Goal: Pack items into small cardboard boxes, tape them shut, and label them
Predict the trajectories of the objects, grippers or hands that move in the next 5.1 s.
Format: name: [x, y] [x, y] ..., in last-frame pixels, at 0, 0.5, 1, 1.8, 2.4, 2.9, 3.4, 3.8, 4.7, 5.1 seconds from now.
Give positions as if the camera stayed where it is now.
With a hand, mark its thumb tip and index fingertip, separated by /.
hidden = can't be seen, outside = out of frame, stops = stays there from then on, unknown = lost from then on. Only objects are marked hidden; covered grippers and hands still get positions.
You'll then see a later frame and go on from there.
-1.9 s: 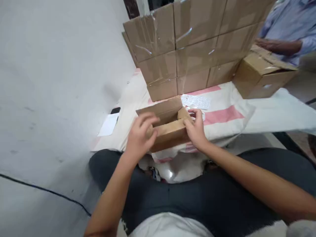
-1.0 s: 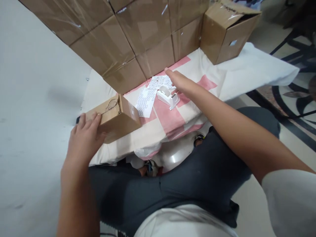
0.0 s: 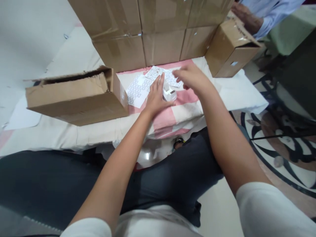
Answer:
strip of clear tape: hidden hidden hidden [172, 96] [172, 97] [171, 91] [165, 84] [163, 88] [158, 79] [150, 82]
left hand: [177, 103]/[165, 72] [175, 103]/[165, 74] [175, 103]/[163, 73] [175, 101]/[163, 74] [174, 101]/[163, 75] [176, 100]/[164, 76] [168, 91]/[169, 80] [161, 86]/[168, 87] [139, 84]/[146, 86] [118, 92]/[123, 101]
right hand: [174, 73]/[177, 77] [164, 81]/[169, 82] [171, 88]/[171, 80] [174, 97]/[176, 100] [173, 99]/[175, 101] [170, 89]/[173, 96] [164, 83]/[165, 91] [162, 85]/[166, 96] [181, 82]/[177, 81] [177, 78]/[172, 77]

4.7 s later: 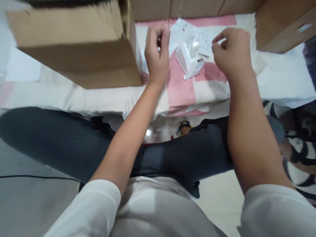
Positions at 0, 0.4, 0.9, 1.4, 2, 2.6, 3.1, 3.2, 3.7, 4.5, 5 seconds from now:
long narrow cardboard box: [79, 45] [79, 45] [79, 45] [119, 44] [111, 53] [112, 57] [112, 61] [111, 58] [97, 54] [75, 50] [69, 51]
white sheet of small labels: [143, 54] [143, 54] [143, 54] [143, 54] [143, 54] [143, 54] [143, 54] [143, 54] [143, 54] [140, 31] [153, 5]
strip of clear tape: [190, 36] [181, 42] outside [99, 8] [80, 32] [100, 37] [100, 39] [79, 40] stops
left hand: [170, 35]/[172, 45] [147, 33]/[145, 59] outside [112, 24]/outside outside [99, 36]/[90, 0] [102, 40]/outside [104, 60]/[94, 12] [84, 68]/[84, 38] [84, 69]/[69, 39] [87, 76]/[67, 44]
right hand: [217, 49]/[212, 46] [217, 40]/[209, 38] [180, 19]/outside [135, 63]/outside [132, 69]/[135, 7] [132, 69]/[134, 12] [131, 72]/[133, 18] [130, 70]/[133, 18] [144, 57]/outside [148, 24]/[154, 34] outside/[175, 31]

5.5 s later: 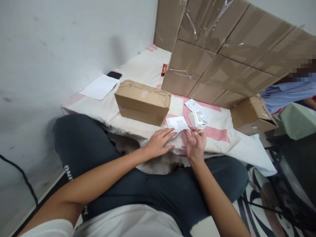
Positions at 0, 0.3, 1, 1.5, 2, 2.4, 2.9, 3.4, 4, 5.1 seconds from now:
white sheet of small labels: [177, 124] [172, 131] [177, 130] [175, 128] [178, 128] [181, 134] [185, 135] [186, 134] [185, 113] [180, 100]
left hand: [175, 146]/[177, 133] [165, 139]/[173, 137] [172, 145]/[177, 136] [165, 138]/[169, 131] [166, 138]/[168, 133] [164, 138]/[167, 133] [164, 138]/[166, 134] [162, 133]/[162, 136] [159, 130]/[158, 133] [155, 135]/[156, 138]
right hand: [194, 131]/[197, 132] [188, 131]/[192, 132] [179, 136]/[173, 141] [169, 135]/[168, 139] [169, 137]/[166, 138] [168, 137]/[165, 140] [167, 138]/[165, 142] [170, 137]/[168, 141] [190, 124]/[189, 126] [168, 97]/[171, 95]

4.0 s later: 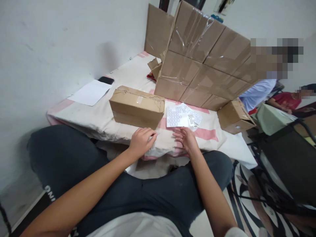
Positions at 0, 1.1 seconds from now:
white sheet of small labels: [178, 117] [173, 105]
right hand: [183, 127]/[183, 129] [162, 102]/[164, 100]

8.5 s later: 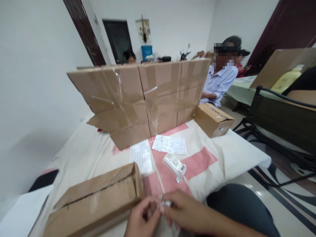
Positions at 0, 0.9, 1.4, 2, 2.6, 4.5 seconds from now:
small white label: [163, 205] [158, 187] [159, 190] [163, 192] hidden hidden
left hand: [163, 202]/[160, 206] [159, 192]/[160, 185] [159, 194]/[161, 191] [158, 196]/[162, 195] [159, 197]/[162, 193] [160, 197]/[162, 211]
right hand: [158, 210]/[165, 219] [159, 183]/[162, 192] [157, 184]/[163, 196] [158, 189]/[168, 199] [158, 187]/[168, 198] [168, 197]/[170, 207]

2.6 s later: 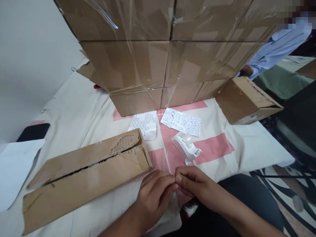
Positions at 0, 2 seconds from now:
left hand: [172, 185]/[177, 183] [176, 191]/[172, 198]
right hand: [175, 178]/[184, 190] [191, 197]/[188, 203]

